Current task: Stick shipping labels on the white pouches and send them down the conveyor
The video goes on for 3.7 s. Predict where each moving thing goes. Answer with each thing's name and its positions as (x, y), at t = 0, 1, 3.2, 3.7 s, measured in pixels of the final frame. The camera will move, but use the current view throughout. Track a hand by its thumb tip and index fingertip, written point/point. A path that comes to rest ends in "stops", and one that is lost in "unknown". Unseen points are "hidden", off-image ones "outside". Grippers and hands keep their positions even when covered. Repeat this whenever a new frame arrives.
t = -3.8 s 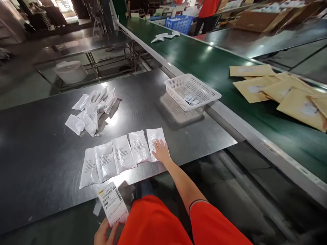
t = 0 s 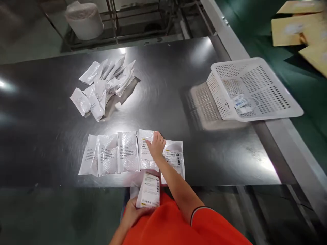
stack of shipping labels: (149, 191) (106, 196) hidden (96, 193)
shipping label: hidden (110, 192) (123, 150) (123, 150)
shipping label: hidden hidden (101, 172) (109, 152)
left hand: (149, 207)/(151, 204) (102, 209)/(104, 189) unknown
right hand: (146, 141)/(150, 134) (104, 192)/(107, 188) (100, 161)/(101, 162) (101, 155)/(104, 145)

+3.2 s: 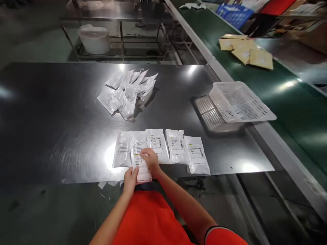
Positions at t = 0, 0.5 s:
shipping label: (142, 162) (139, 148)
right hand: (141, 152)/(140, 154) (132, 151)/(133, 142)

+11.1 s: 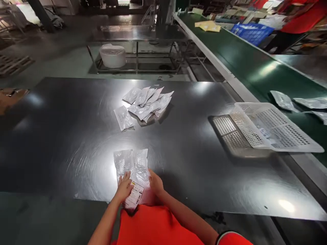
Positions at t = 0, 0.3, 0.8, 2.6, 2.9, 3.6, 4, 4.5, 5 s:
stack of shipping labels: (133, 196) (124, 194) (137, 191) hidden (140, 187) (140, 196) (144, 194) (151, 188) (151, 190)
white pouch: (123, 166) (108, 169) stops
white pouch: (141, 167) (127, 165) (124, 164) stops
white pouch: (124, 118) (124, 118) (125, 119) (137, 163) (137, 163) (138, 167) (137, 163) stops
white pouch: hidden hidden (150, 110) (150, 109) (153, 129) (171, 168) (152, 166) stops
white pouch: hidden hidden hidden hidden (146, 114) (146, 114) (146, 114) (146, 114) (158, 125)
left hand: (131, 186)/(133, 187) (121, 184)/(123, 185) (133, 188)/(131, 191) unknown
right hand: (150, 176)/(145, 171) (134, 168)/(133, 165) (132, 129)/(133, 131) (144, 112)/(143, 115) (155, 134)/(155, 137) (182, 172)/(179, 173) (158, 174)/(157, 173) (147, 129)/(149, 122) (161, 137)/(155, 134)

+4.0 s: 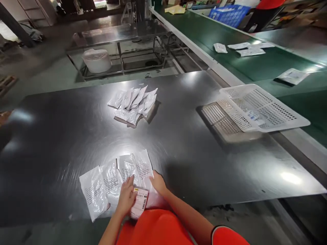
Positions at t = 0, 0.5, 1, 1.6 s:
stack of shipping labels: (139, 202) (147, 193) (148, 195) hidden
white pouch: (133, 118) (133, 118) (147, 126) (168, 162)
white pouch: (122, 114) (122, 114) (122, 114) (130, 116)
left hand: (136, 191)/(137, 194) (145, 192)/(147, 191) (145, 193)/(144, 196) (143, 187)/(147, 186)
right hand: (152, 177)/(152, 176) (136, 132)/(136, 124) (151, 137)/(145, 135) (142, 131)/(136, 124)

